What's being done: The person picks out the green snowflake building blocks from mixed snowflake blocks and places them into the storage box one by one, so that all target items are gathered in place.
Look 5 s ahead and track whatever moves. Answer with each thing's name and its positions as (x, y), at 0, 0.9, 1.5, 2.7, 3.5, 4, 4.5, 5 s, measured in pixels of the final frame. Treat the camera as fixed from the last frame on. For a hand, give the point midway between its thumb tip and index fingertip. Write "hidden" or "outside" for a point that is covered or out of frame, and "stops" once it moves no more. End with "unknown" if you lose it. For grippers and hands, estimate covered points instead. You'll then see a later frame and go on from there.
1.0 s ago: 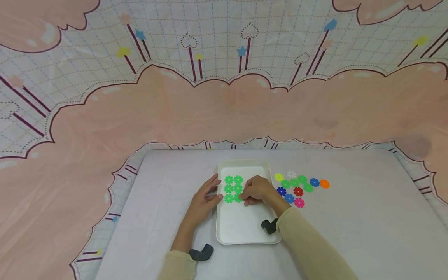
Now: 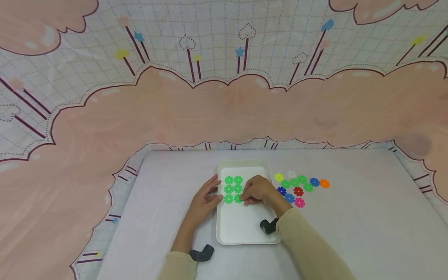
right hand: (237, 197) (258, 188) (284, 179) (302, 186) stops

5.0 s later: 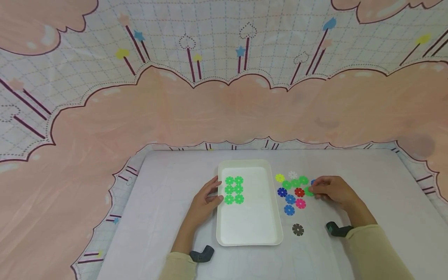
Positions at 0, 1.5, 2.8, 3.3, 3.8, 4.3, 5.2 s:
green snowflake block: (309, 191) (282, 187) (246, 198) (235, 206) (232, 210) stops
right hand: (304, 188) (277, 184) (242, 195) (231, 201) (227, 205) stops

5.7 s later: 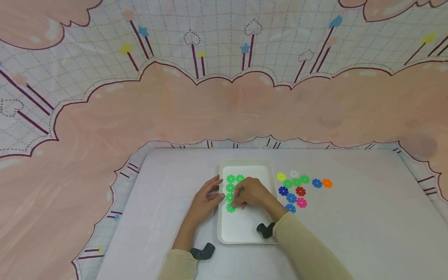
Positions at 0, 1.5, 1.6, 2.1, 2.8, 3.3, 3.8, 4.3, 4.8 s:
right hand: (229, 202) (269, 173) (273, 171) (287, 168) (299, 174) (299, 176) stops

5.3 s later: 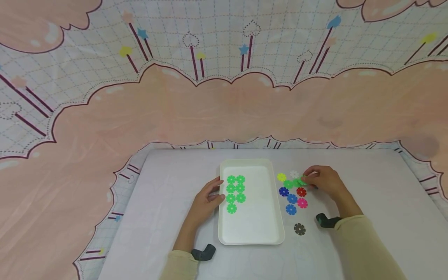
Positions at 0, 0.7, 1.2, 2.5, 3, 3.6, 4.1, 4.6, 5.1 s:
green snowflake block: (302, 182) (290, 176) (275, 178) (242, 203) (242, 207) stops
right hand: (297, 177) (284, 175) (270, 177) (239, 199) (239, 203) (239, 204) (239, 205) (240, 204) (240, 201)

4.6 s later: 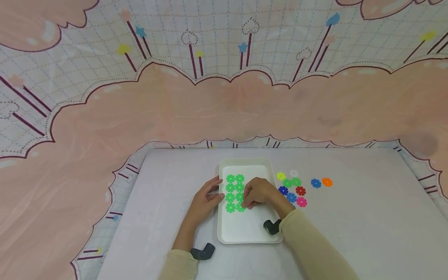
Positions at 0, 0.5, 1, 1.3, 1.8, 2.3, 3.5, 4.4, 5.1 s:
right hand: (239, 203) (240, 200) (251, 183) (263, 176) (280, 173) (288, 178) (291, 182) (291, 182) (287, 181)

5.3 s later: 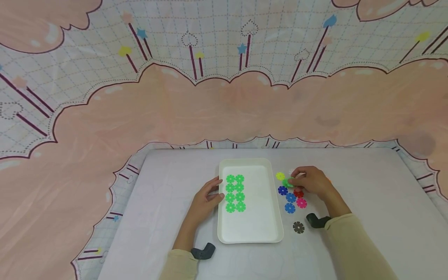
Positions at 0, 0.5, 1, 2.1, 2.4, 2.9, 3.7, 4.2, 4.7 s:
green snowflake block: (289, 183) (283, 180) (270, 181) (238, 201) (234, 209) (232, 216) (230, 219) stops
right hand: (284, 180) (279, 178) (266, 180) (234, 199) (230, 206) (228, 212) (228, 215) (228, 214) (231, 210)

